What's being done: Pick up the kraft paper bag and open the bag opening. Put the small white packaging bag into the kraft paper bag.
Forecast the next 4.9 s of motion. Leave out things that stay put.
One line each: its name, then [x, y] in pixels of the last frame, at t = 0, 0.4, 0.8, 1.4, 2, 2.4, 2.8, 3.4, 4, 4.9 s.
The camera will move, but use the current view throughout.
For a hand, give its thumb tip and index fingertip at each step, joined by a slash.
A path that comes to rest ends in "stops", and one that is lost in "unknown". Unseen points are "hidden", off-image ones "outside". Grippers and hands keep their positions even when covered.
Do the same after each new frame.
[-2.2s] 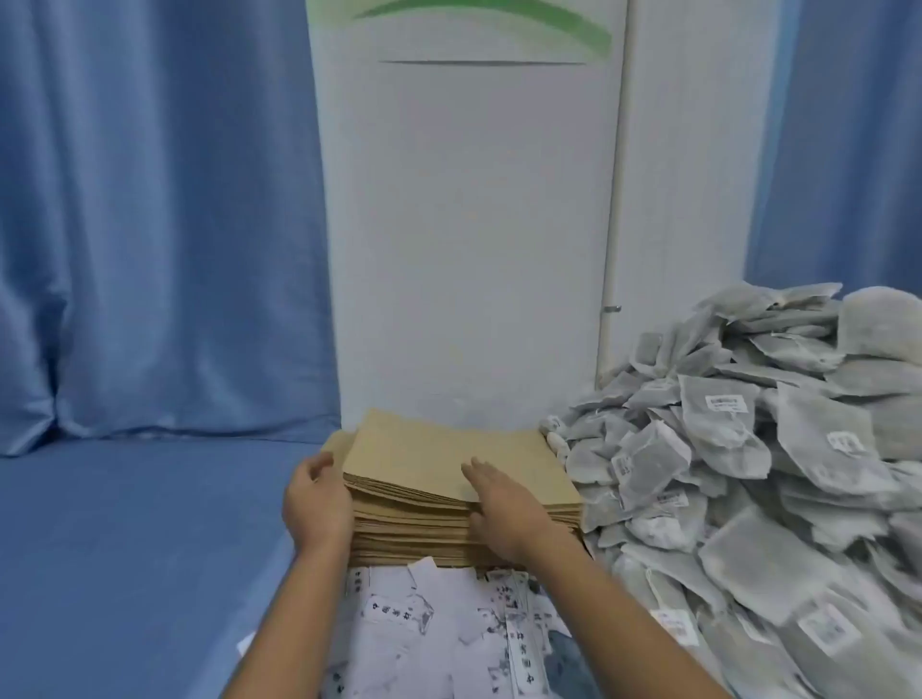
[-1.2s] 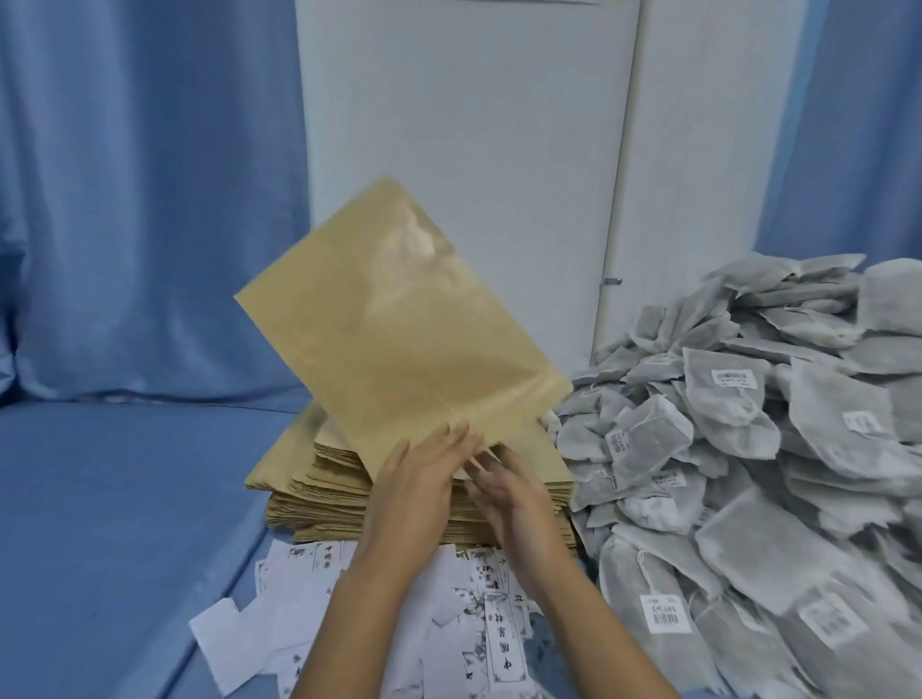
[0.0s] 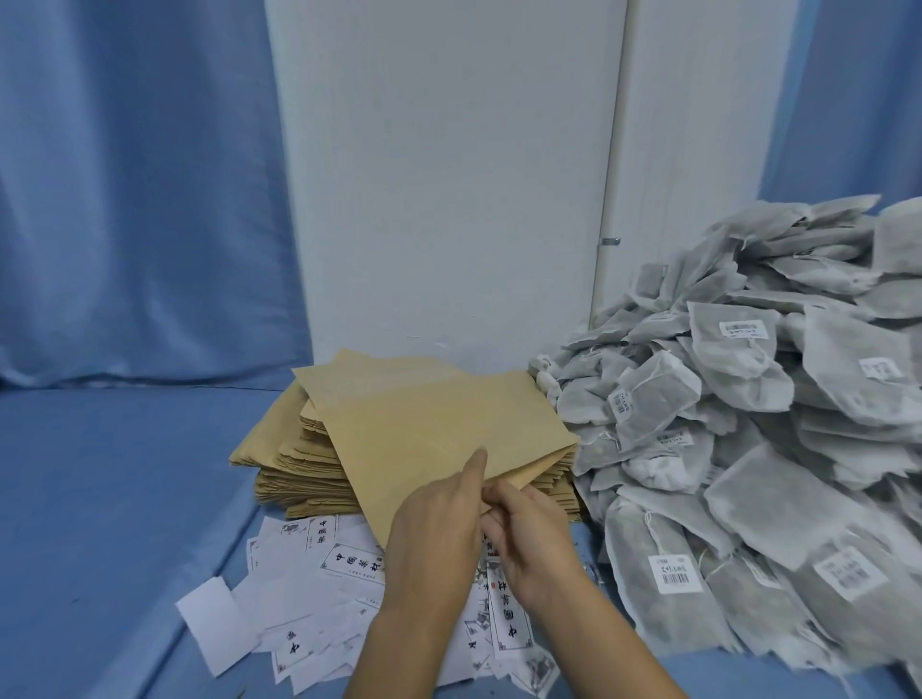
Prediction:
kraft paper bag: [432, 429] [450, 421] [475, 427] [459, 437] [456, 438] [462, 445] [473, 429] [483, 422] [518, 432] [479, 408]
small white sachets: [653, 399] [653, 399] [653, 399] [653, 399] [653, 399] [653, 399] [653, 399] [669, 421] [659, 441] [624, 422]
left hand: [465, 496]/[479, 423] [464, 532]/[485, 465] [393, 502]/[406, 433] [426, 506]/[433, 461] [414, 479]/[366, 409] [451, 468]/[444, 429] [428, 447]/[426, 415] [429, 428]/[428, 400] [449, 429]/[459, 410] [395, 421]/[401, 400]
right hand: [478, 497]/[503, 496] [493, 478]/[489, 470] [530, 465]/[529, 456] [539, 493]/[488, 424] [532, 476]/[537, 447] [537, 419]/[528, 422] [637, 432]/[643, 410] [653, 426]/[673, 403] [645, 445]/[699, 434] [615, 440]/[633, 421]

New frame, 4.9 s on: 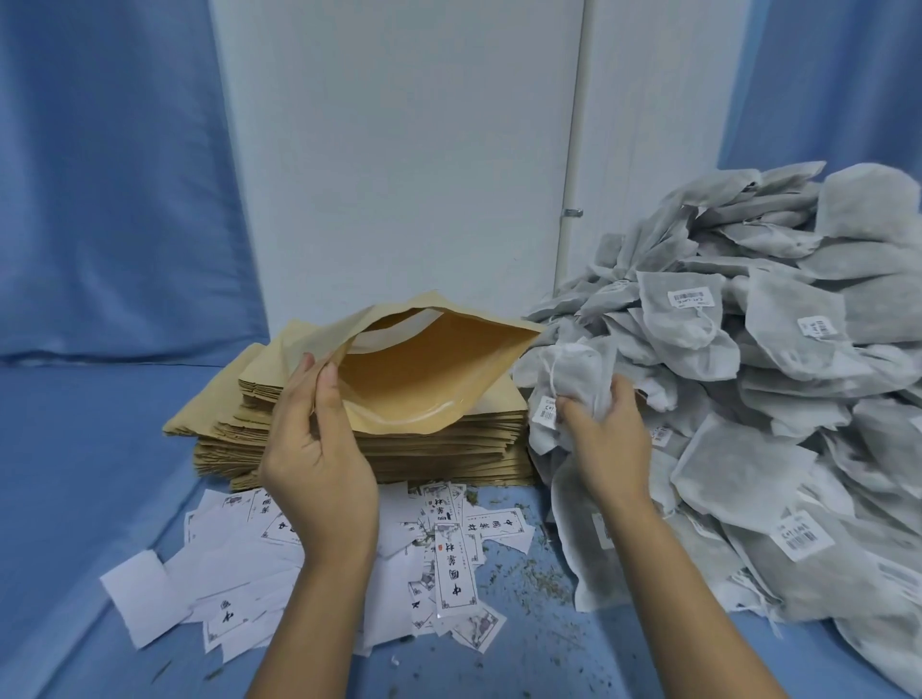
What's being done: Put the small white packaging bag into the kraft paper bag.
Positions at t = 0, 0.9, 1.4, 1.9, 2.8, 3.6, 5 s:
kraft paper bag: [415, 360] [385, 362] [392, 364] [399, 376] [427, 379] [439, 395] [438, 383]
small white sachets: [573, 382] [510, 423] [492, 422] [473, 395] [440, 412] [424, 393] [423, 372]
left hand: [322, 372]/[324, 348] [307, 371]/[302, 354] [321, 379]/[311, 353] [400, 385]/[401, 360] [411, 401]/[417, 383] [386, 389]/[391, 374] [350, 380]/[370, 369]
right hand: [564, 400]/[583, 382] [540, 455]/[508, 394] [519, 417]/[506, 416] [509, 408]/[502, 364] [467, 404]/[453, 401] [555, 413]/[547, 431] [558, 449]/[554, 434]

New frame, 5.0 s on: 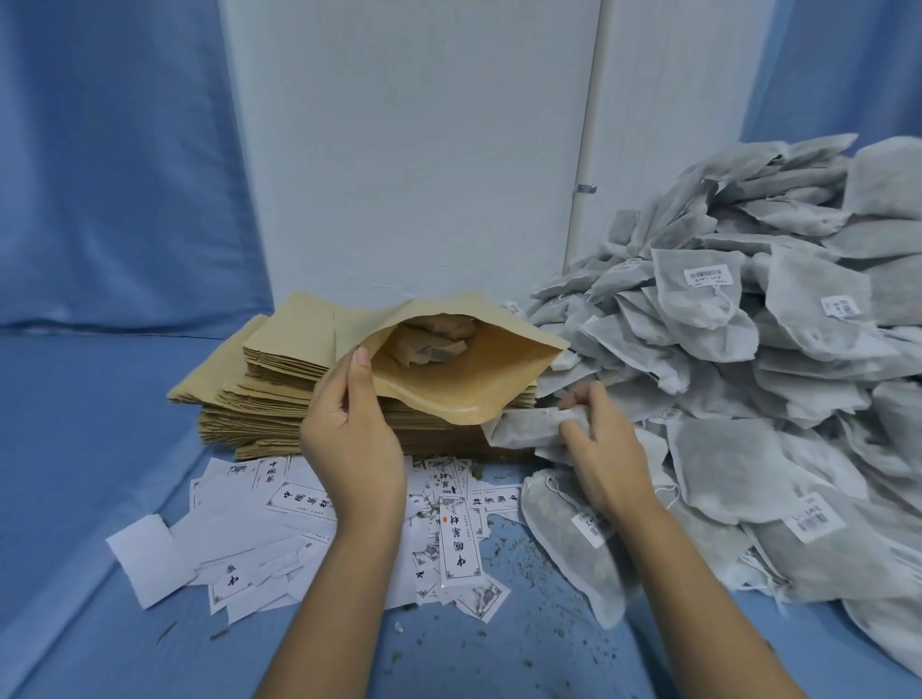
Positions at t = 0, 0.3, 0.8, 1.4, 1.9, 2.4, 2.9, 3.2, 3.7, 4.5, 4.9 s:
kraft paper bag: [447, 353] [445, 361] [437, 342] [392, 331] [408, 348] [448, 352] [440, 350] [448, 353] [466, 368] [437, 367] [435, 365]
small white sachets: [539, 428] [532, 440] [523, 447] [490, 438] [484, 402] [448, 390] [449, 381] [450, 375] [452, 363] [415, 364] [414, 364]
small white printed card: [458, 542] [458, 542] [458, 542] [458, 542] [458, 542] [458, 542] [458, 542] [458, 542] [458, 542] [459, 540] [460, 370]
left hand: [356, 348]/[377, 336] [358, 353]/[380, 348] [345, 348]/[368, 354] [374, 362]/[376, 336] [406, 371]/[410, 350] [417, 368]/[427, 351] [416, 364]/[427, 347] [403, 358]/[414, 343] [417, 369]/[424, 346] [377, 361]/[385, 341] [383, 362]/[394, 344]
right hand: [567, 425]/[562, 410] [531, 436]/[555, 401] [523, 444]/[545, 390] [482, 410]/[458, 391] [507, 369]/[491, 368] [455, 365]/[445, 380] [446, 356]/[439, 357] [419, 376]/[409, 390] [550, 420]/[541, 446] [455, 504]/[440, 477] [510, 362]/[497, 356]

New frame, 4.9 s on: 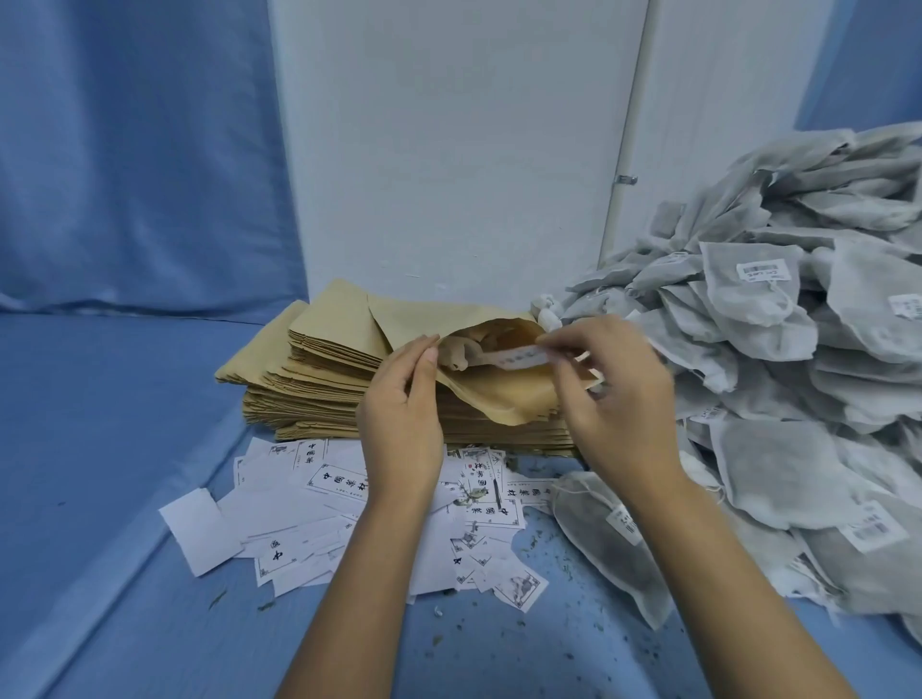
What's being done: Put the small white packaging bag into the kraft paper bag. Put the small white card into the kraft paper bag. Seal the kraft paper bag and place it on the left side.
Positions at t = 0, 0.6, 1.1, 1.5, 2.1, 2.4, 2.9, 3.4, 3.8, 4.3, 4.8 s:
kraft paper bag: [478, 353] [486, 348] [488, 344] [482, 341] [497, 355] [501, 359] [494, 365] [487, 360] [478, 360] [462, 362] [445, 359]
left hand: [428, 348]/[438, 331] [428, 345]/[440, 327] [431, 349]/[446, 333] [428, 349]/[436, 329] [450, 397]/[441, 413] [452, 400]/[445, 411] [455, 391]/[446, 409] [437, 387]/[413, 398] [444, 388]/[443, 401] [442, 389]/[446, 409] [436, 387]/[429, 404]
right hand: [558, 352]/[545, 345] [496, 361]/[484, 363] [463, 358]/[447, 373] [476, 336]/[479, 363] [451, 387]/[442, 416] [454, 397]/[443, 400] [471, 388]/[477, 410] [485, 390]/[496, 405] [474, 392]/[477, 411] [460, 396]/[463, 418] [471, 399]/[490, 416]

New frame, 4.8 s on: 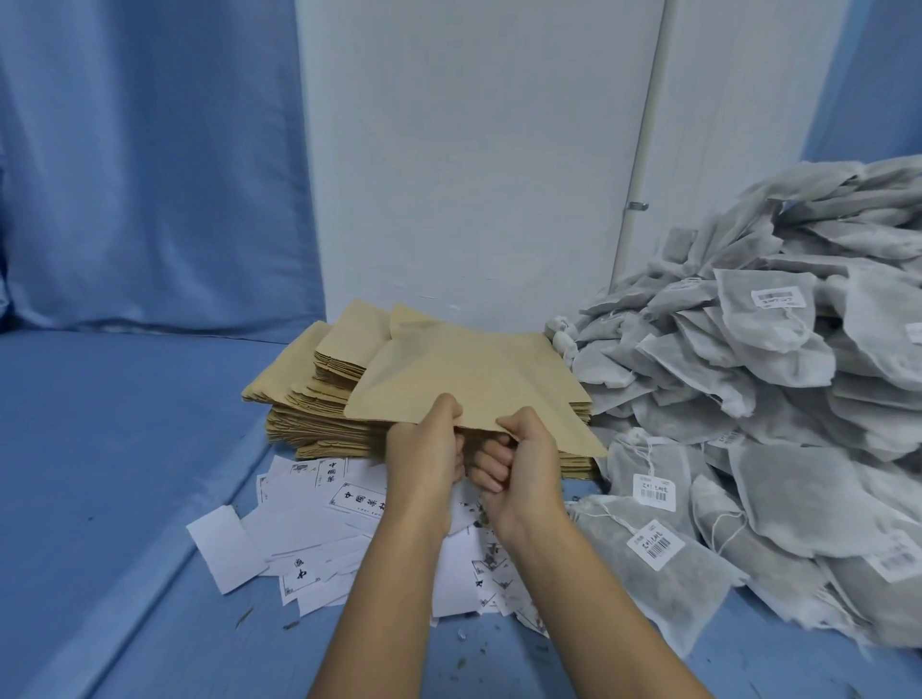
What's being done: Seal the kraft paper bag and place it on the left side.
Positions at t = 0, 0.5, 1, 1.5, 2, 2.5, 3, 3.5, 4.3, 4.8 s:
kraft paper bag: [468, 382] [426, 376] [400, 362] [395, 359] [430, 371] [454, 379] [467, 378] [472, 383] [293, 312] [164, 382]
left hand: [459, 408]/[453, 426] [473, 414]/[468, 438] [455, 410]/[447, 430] [443, 400]/[439, 436] [432, 392]/[440, 423] [474, 421]/[478, 441] [447, 409]/[449, 434] [375, 407]/[380, 420] [279, 345]/[267, 326] [134, 398]/[145, 392]
right hand: [493, 421]/[511, 439] [488, 425]/[496, 441] [485, 429]/[497, 433] [472, 424]/[491, 437] [505, 409]/[514, 423] [485, 419]/[490, 440] [498, 422]/[510, 434] [493, 432]/[509, 444] [370, 374]/[367, 360] [195, 399]/[208, 383]

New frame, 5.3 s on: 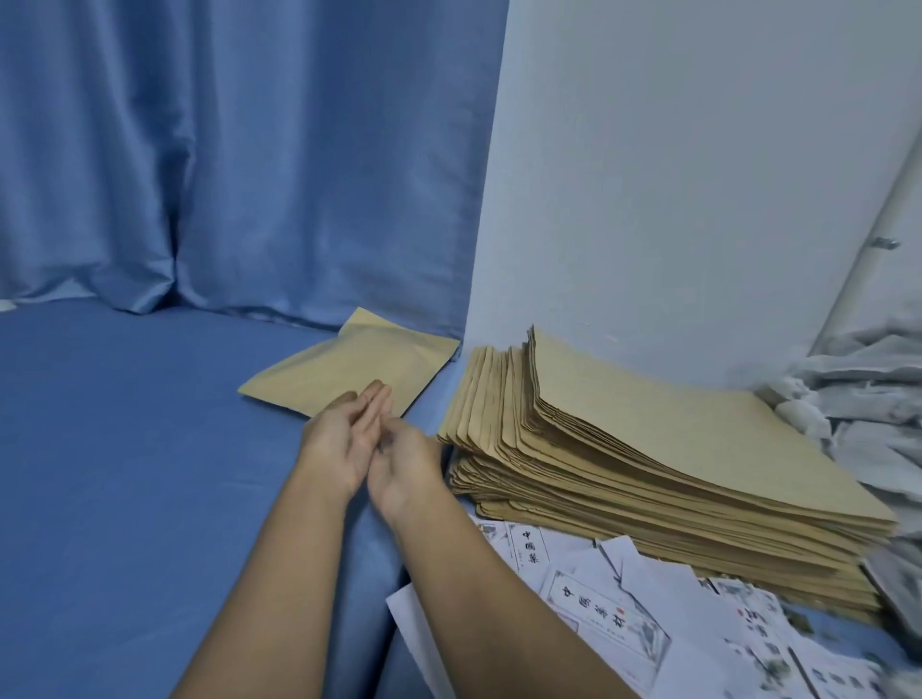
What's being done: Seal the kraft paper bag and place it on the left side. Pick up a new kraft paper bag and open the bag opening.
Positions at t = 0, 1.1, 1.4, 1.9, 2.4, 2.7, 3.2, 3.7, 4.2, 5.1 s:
kraft paper bag: [699, 428] [618, 440] [633, 254] [617, 423] [626, 426] [640, 433] [641, 429] [712, 436] [650, 425] [678, 449]
left hand: [369, 406]/[371, 393] [593, 440]/[622, 447] [672, 444]/[726, 349] [720, 519]/[720, 483] [735, 529]/[745, 462] [786, 549]/[805, 447] [781, 530]/[797, 448] [704, 508]/[700, 435] [676, 522]/[687, 476] [773, 475]/[824, 439]
right hand: [371, 422]/[369, 405] [771, 554]/[709, 509] [770, 541]/[715, 471] [751, 551]/[793, 548] [743, 548]/[788, 544] [765, 548]/[811, 562] [774, 530]/[760, 515] [828, 518]/[840, 512] [891, 566]/[808, 459] outside

